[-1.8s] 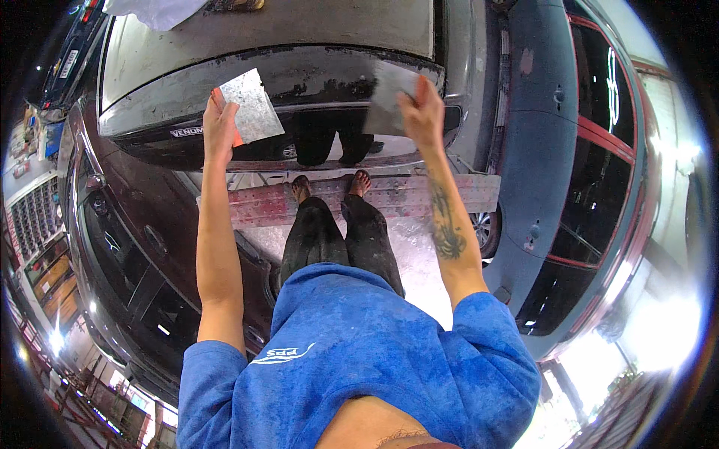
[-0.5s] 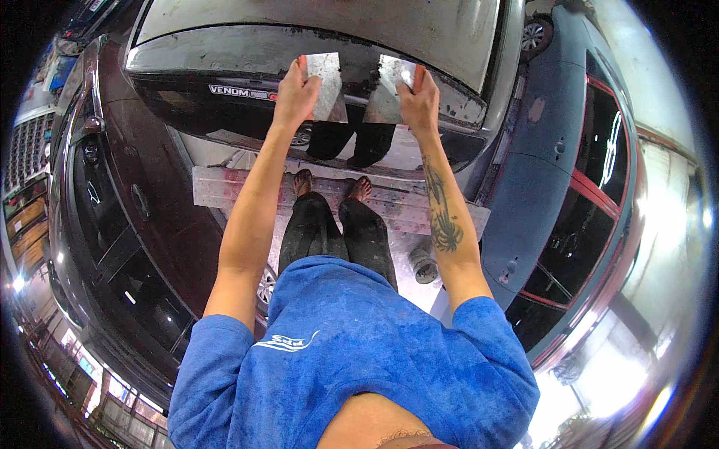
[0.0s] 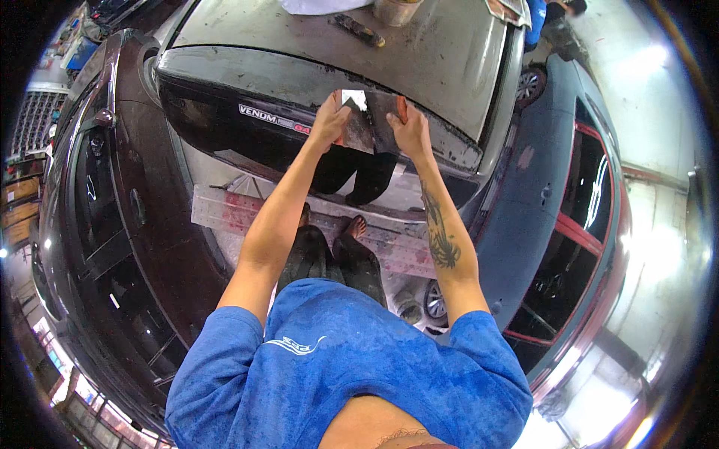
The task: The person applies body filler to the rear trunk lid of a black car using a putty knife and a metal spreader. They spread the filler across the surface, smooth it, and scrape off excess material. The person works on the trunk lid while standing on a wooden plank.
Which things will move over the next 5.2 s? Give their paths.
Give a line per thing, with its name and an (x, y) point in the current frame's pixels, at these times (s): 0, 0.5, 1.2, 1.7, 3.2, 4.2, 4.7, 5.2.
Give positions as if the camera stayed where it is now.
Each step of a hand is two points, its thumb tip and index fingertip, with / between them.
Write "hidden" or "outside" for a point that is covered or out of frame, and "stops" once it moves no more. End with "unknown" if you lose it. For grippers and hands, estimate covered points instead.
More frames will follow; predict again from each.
metal scraper with orange handle: (354, 120) (351, 109) (396, 121) (343, 83) (288, 131) (302, 105) (311, 97) (321, 74)
metal scraper with orange handle: (385, 122) (386, 123) (447, 127) (416, 134) (435, 155) (347, 110) (343, 103) (348, 111)
left hand: (347, 107)/(346, 97) (345, 99)/(344, 91) (378, 107)/(380, 100) (317, 75)/(320, 74) (272, 125)/(278, 114) (292, 95)/(291, 90) (303, 89)/(303, 84) (300, 69)/(302, 65)
right hand: (389, 114)/(398, 105) (393, 139)/(392, 124) (446, 115)/(427, 100) (434, 133)/(427, 129) (444, 150)/(450, 148) (353, 100)/(366, 99) (347, 91)/(360, 89) (352, 112)/(356, 102)

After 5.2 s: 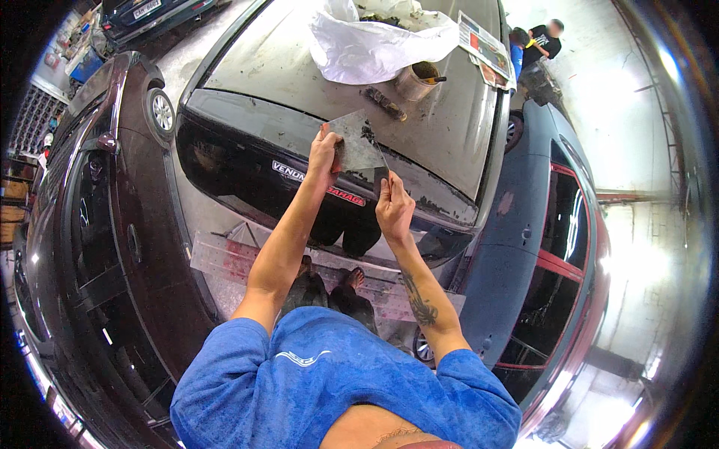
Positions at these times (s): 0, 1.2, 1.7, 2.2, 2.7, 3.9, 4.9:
metal scraper with orange handle: (354, 143) outside (396, 116) (283, 128) (259, 212) (330, 271) (340, 270)
metal scraper with orange handle: (382, 180) (430, 226) (431, 152) (481, 177) (510, 195) (463, 215) (459, 224)
left hand: (336, 136)/(337, 132) outside (388, 133)/(391, 125) (269, 127)/(269, 118) (247, 210)/(246, 200) (321, 268)/(315, 256) (333, 270)/(330, 257)
right hand: (385, 181)/(388, 172) (445, 228)/(446, 230) (442, 150)/(446, 145) outside (517, 194)/(517, 195) (473, 218)/(475, 217) (470, 219)/(472, 217)

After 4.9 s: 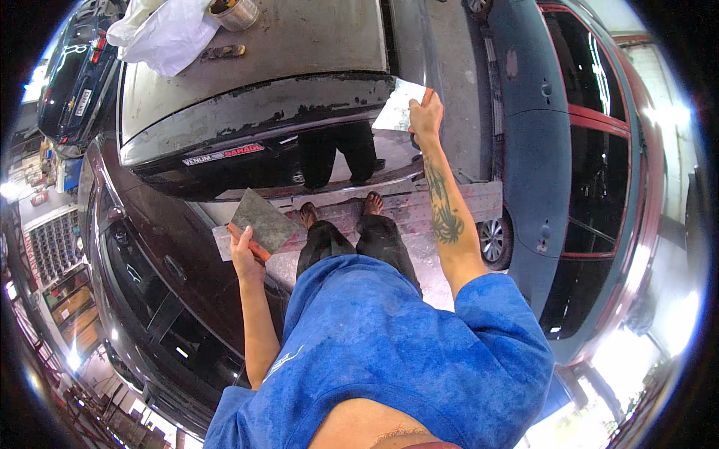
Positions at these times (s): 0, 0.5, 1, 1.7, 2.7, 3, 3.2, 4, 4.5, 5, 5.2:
metal scraper with orange handle: (261, 223) (267, 225) (266, 226) (267, 226) (262, 225) (261, 229) (256, 236) (248, 235) stops
metal scraper with orange handle: (401, 106) (397, 102) (392, 102) (381, 104) (367, 95) (357, 95) (357, 99) (376, 117) (373, 120) (374, 126) (323, 127)
left hand: (249, 228)/(247, 216) (254, 230)/(251, 216) (251, 228)/(250, 219) (254, 228)/(251, 218) (249, 231)/(249, 218) (247, 236)/(247, 224) (242, 241)/(242, 231) (235, 241)/(235, 231) stops
right hand: (411, 93)/(416, 90) (409, 94)/(415, 90) (403, 94)/(408, 94) (389, 92)/(392, 89) (373, 87)/(379, 82) (366, 86)/(375, 83) (353, 85)/(364, 83) (377, 103)/(384, 98) (372, 109)/(380, 103) (379, 116)/(386, 106) (333, 116)/(341, 112)

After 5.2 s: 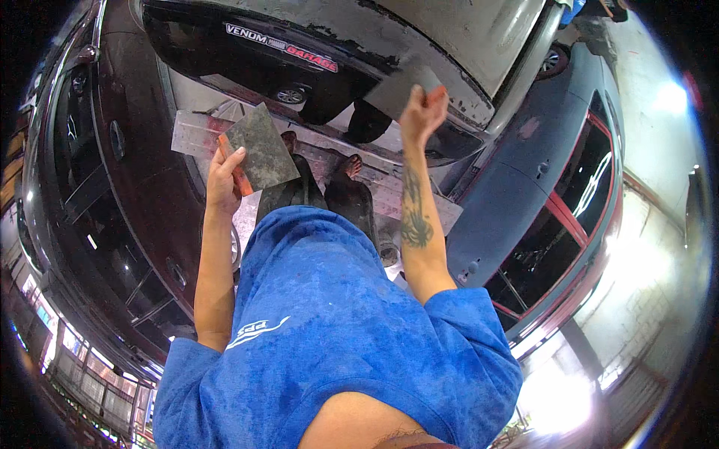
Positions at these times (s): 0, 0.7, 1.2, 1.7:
metal scraper with orange handle: (258, 148) (231, 133) (197, 136) (181, 139)
metal scraper with orange handle: (402, 92) (397, 78) (330, 37) (264, 3)
left hand: (241, 150)/(242, 136) (215, 133)/(219, 118) (182, 138)/(186, 124) (166, 145)/(169, 130)
right hand: (420, 91)/(428, 93) (410, 71)/(421, 66) (343, 28)/(355, 20) outside

